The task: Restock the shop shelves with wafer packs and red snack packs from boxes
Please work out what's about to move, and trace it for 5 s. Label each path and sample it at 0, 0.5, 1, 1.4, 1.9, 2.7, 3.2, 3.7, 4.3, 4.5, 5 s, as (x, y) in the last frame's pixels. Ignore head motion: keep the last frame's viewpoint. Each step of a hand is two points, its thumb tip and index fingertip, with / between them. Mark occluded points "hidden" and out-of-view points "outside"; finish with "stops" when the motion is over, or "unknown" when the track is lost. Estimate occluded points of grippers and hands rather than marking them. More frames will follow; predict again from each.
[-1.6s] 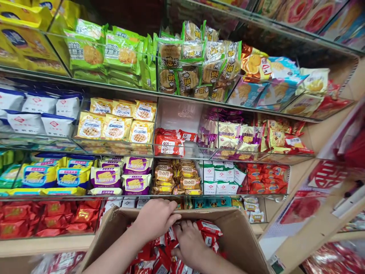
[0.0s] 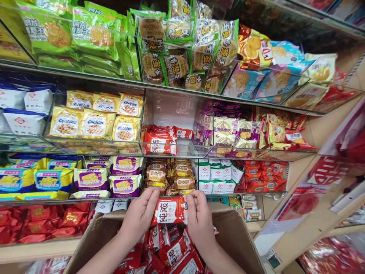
red snack pack: (170, 210) (172, 209) (182, 210) (181, 187) (181, 159) (180, 135) (173, 137) stops
red snack pack: hidden hidden hidden hidden hidden hidden (175, 262) (181, 254) (164, 206) (160, 205) (145, 203)
left hand: (159, 193)/(164, 191) (149, 187)/(151, 181) (169, 206)/(170, 189) (157, 196)/(158, 184) (159, 202)/(161, 190) (160, 205)/(166, 203) (163, 210)/(168, 208) (158, 202)/(167, 206) (150, 191)/(154, 205) (148, 188)/(151, 204) (149, 191)/(154, 180)
right hand: (192, 196)/(188, 199) (194, 199)/(192, 192) (198, 200)/(196, 194) (188, 186)/(189, 180) unknown

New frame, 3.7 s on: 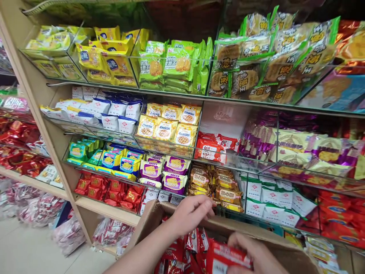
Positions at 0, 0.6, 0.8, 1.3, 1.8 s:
red snack pack: (228, 260) (213, 206) (210, 204) (196, 197) (205, 204)
left hand: (210, 201)/(216, 207) (202, 188)/(203, 202) (200, 184)/(200, 200) (201, 188)/(203, 179) (207, 204)/(212, 195)
right hand: (227, 267)/(229, 256) (232, 191)/(225, 203) (223, 195)/(220, 199) (209, 206)/(207, 199) (213, 200)/(212, 196)

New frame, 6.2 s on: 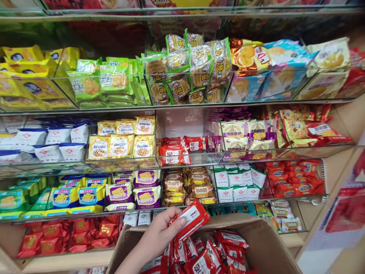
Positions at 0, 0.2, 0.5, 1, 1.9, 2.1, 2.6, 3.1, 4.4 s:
red snack pack: (190, 219) (191, 221) (191, 230) (188, 229) (188, 224) (192, 230) (193, 143) hidden (197, 150)
left hand: (186, 218)/(186, 224) (186, 218)/(187, 225) (183, 214)/(187, 230) (183, 213)/(185, 198) (184, 237)/(170, 194) (187, 246)/(184, 200) (169, 218)/(176, 214) (168, 219)/(174, 218) (174, 222)/(177, 220)

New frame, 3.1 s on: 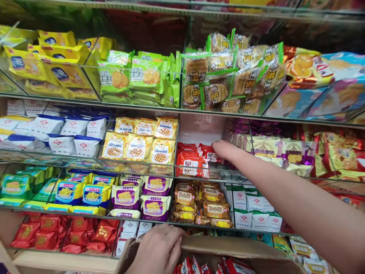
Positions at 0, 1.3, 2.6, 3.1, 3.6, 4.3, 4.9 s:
red snack pack: hidden outside (229, 175) (213, 157) (214, 158) (216, 161) (216, 161)
left hand: (179, 239)/(185, 238) (186, 243)/(188, 240) (179, 208)/(184, 198) (174, 221)/(179, 221) (174, 220)/(178, 221) (174, 222)/(177, 222) (175, 228)/(178, 227)

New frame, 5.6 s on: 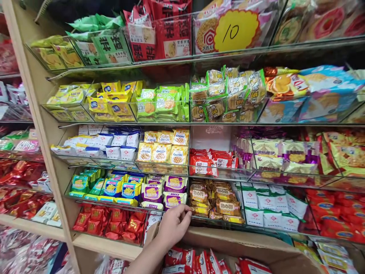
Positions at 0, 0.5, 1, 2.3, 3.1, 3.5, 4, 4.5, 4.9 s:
red snack pack: hidden (219, 206) (222, 217) (226, 220) (223, 163) (224, 163) (227, 165) stops
left hand: (190, 212)/(192, 216) (205, 185)/(215, 198) (209, 197)/(214, 201) (205, 201)/(212, 198) (213, 208)/(215, 208) (214, 209)/(216, 212) (216, 211)/(217, 213) (220, 222)/(199, 183) (218, 219)/(213, 190)

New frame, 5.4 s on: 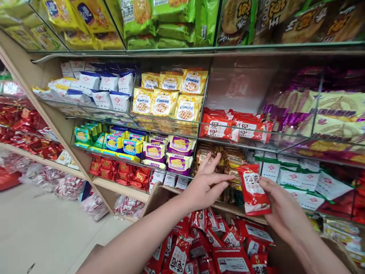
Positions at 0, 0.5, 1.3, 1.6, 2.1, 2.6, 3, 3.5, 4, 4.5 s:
red snack pack: (253, 190) (229, 188) (236, 187) (235, 186) (253, 124) (248, 129) (244, 130) (243, 126) (256, 129) (256, 129)
left hand: (227, 184)/(235, 174) (233, 189)/(231, 169) (222, 174)/(218, 181) (219, 169)/(214, 178) (225, 185)/(229, 188) (225, 187)/(230, 191) (227, 189)/(230, 192) (226, 188)/(229, 192) (227, 184)/(227, 191) (228, 183)/(227, 187)
right hand: (258, 180)/(254, 177) (234, 200)/(232, 186) (267, 185)/(257, 197) (248, 190)/(249, 178) (261, 121)/(266, 109) (257, 129)/(251, 125) (248, 138)/(248, 117) (245, 123)/(243, 113) (268, 144)/(261, 154) (211, 213)/(210, 212)

